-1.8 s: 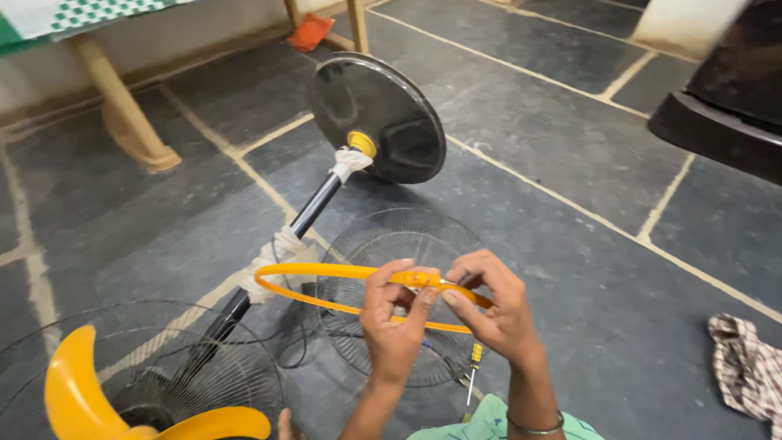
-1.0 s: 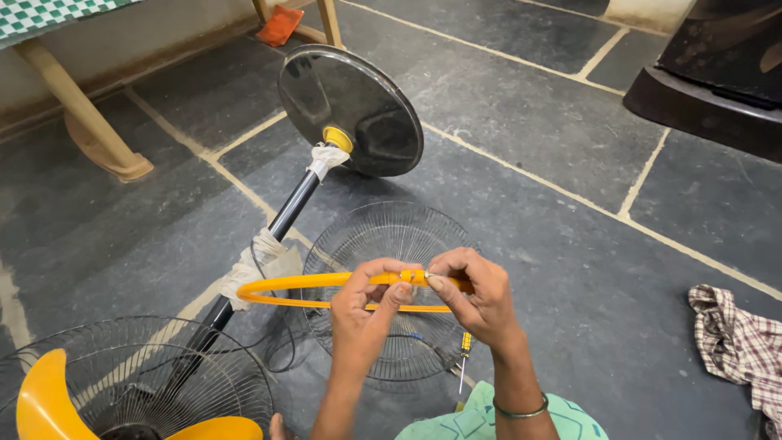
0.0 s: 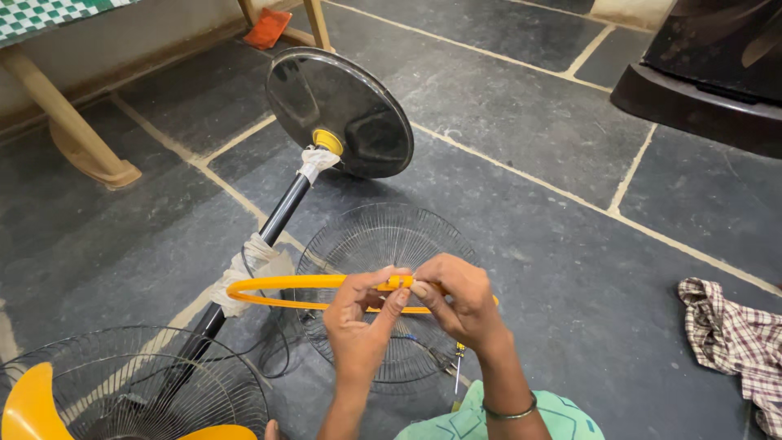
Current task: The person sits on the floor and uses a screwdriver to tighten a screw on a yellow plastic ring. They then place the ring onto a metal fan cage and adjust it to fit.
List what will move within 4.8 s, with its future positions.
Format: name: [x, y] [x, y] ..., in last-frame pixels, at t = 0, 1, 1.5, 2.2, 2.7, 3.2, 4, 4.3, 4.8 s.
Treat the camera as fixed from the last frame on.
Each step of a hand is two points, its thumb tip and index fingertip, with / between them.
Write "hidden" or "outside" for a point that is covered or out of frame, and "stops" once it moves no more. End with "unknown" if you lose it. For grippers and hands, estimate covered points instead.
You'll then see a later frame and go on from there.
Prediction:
yellow plastic ring: [362, 293] [378, 296] [405, 223] [394, 241] [383, 269] [386, 272] [382, 275] [389, 279] [393, 281]
left hand: [403, 290]/[390, 273] [372, 282]/[355, 250] [332, 236]/[282, 216] [327, 291]/[312, 273] [312, 311]/[303, 294] [310, 304]/[304, 288] [302, 303]/[305, 307] [304, 306]/[299, 319] [308, 309]/[305, 325]
right hand: [415, 284]/[421, 281] [463, 258]/[470, 272] [467, 282]/[484, 303] [438, 303]/[456, 312] [449, 266]/[455, 263] [467, 264]/[474, 252] [453, 238]/[463, 229] [463, 227]/[469, 224] [470, 234]/[469, 230]

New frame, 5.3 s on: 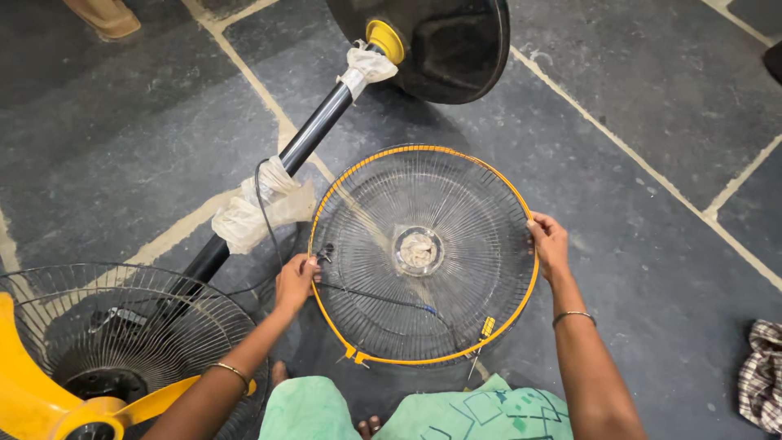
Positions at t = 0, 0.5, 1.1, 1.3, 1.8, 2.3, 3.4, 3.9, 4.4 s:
left hand: [315, 259]/[317, 258] [312, 253]/[313, 249] [315, 220]/[319, 227] [315, 222]/[318, 223] [313, 232]/[307, 226] [311, 234]/[307, 227] [328, 288]/[328, 288] [326, 293]/[330, 290] [326, 285]/[330, 293]
right hand: [528, 222]/[527, 215] [525, 209]/[523, 206] [521, 199]/[516, 203] [520, 199]/[516, 201] [524, 210]/[520, 206] [526, 215]/[521, 213] [525, 287]/[524, 277] [519, 293]/[522, 278] [528, 282]/[528, 275]

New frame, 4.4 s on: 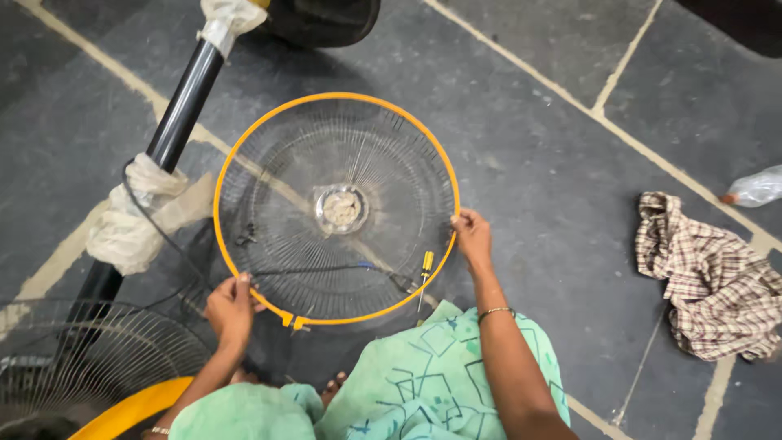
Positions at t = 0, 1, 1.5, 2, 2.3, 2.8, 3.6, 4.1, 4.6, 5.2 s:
round metal wire fan cage: [341, 209] [335, 205] [336, 202] [334, 198] [334, 202] [333, 206] [330, 192] [331, 198] [336, 203] [336, 205]
left hand: [246, 275]/[254, 281] [256, 289]/[263, 292] [255, 284]/[262, 289] [251, 275]/[249, 278] [237, 264]/[239, 267] [215, 220]/[206, 210] [213, 165]/[213, 163] [216, 164]/[217, 162] [222, 177]/[217, 176] [220, 181]/[213, 174]
right hand: [452, 219]/[452, 212] [437, 240]/[440, 242] [440, 234]/[442, 235] [445, 213]/[446, 213] [446, 209]/[452, 209] [431, 151]/[436, 150] [269, 94]/[273, 90] [274, 100]/[269, 91] [275, 105]/[276, 100] [290, 104]/[275, 100]

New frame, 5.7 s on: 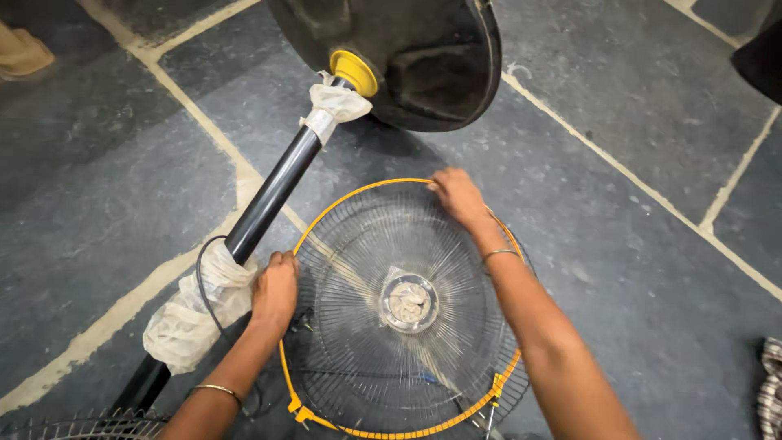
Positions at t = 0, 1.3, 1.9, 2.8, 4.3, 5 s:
yellow plastic ring: [406, 307] [404, 310] [408, 315] [409, 319] [405, 320] [411, 327]
round metal wire fan cage: [409, 303] [406, 306] [410, 313] [412, 317] [410, 320] [413, 327]
left hand: [294, 261]/[289, 260] [292, 268]/[287, 271] [296, 276]/[290, 277] [293, 285]/[288, 289] [290, 305]/[280, 305] [290, 322]/[282, 322]
right hand: [431, 188]/[434, 184] [489, 224]/[492, 216] [493, 232]/[500, 227] [509, 253]/[519, 251] [526, 317]/[533, 320] [532, 312]/[537, 308]

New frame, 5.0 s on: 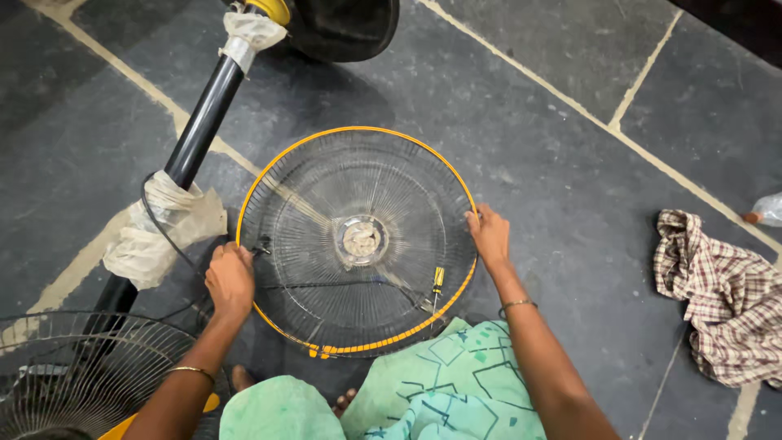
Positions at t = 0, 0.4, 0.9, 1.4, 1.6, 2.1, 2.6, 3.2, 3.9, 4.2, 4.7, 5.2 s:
yellow plastic ring: [358, 240] [343, 227] [343, 222] [343, 218] [343, 217] [344, 218] [340, 213] [339, 205] [337, 210] [339, 197] stops
round metal wire fan cage: [360, 240] [348, 227] [347, 225] [347, 222] [347, 221] [349, 221] [343, 216] [343, 210] [342, 214] [343, 201] stops
left hand: [243, 249]/[236, 251] [230, 247]/[227, 254] [229, 242]/[225, 247] [233, 248]/[231, 251] [232, 249]/[230, 251] [233, 252]/[231, 255] [234, 261]/[231, 267] [235, 260]/[233, 266] [236, 264]/[233, 270] [251, 263]/[249, 268] [268, 265]/[266, 270] [309, 290]/[298, 293]
right hand: [466, 213]/[471, 210] [444, 192]/[453, 195] [457, 236]/[457, 234] [454, 219]/[462, 214] [454, 216]/[462, 211] [451, 262]/[455, 260] [448, 228]/[452, 230] [436, 255]/[440, 259] [412, 285]/[418, 284] [423, 256]/[431, 257] [425, 262]/[424, 269] [407, 273]/[410, 274]

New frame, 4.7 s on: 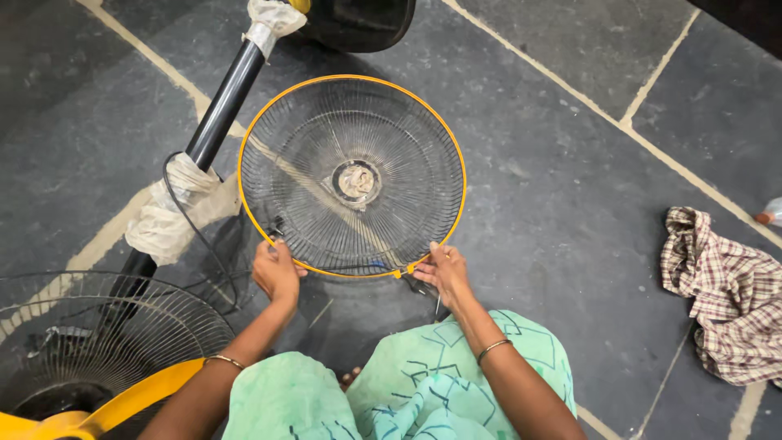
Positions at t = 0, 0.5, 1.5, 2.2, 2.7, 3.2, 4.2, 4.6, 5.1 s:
yellow plastic ring: [352, 176] [350, 178] [353, 174] [361, 181] [355, 190] [349, 199] [349, 203] [349, 214] [348, 211]
round metal wire fan cage: [356, 182] [355, 183] [353, 180] [360, 188] [352, 200] [352, 210] [355, 216] [346, 225] [350, 222]
left hand: [282, 241]/[280, 246] [320, 267]/[309, 270] [348, 271]/[350, 281] [366, 283]/[358, 259] [358, 274]/[353, 259] [366, 267]/[359, 247] [372, 264]/[369, 240] [377, 272]/[381, 246] [370, 267]/[367, 244]
right hand: [432, 246]/[431, 252] [414, 254]/[417, 257] [393, 261]/[402, 260] [419, 244]/[429, 247] [422, 254]/[434, 245] [401, 260]/[406, 253] [403, 253]/[412, 246] [402, 259]/[416, 252] [405, 257]/[417, 241]

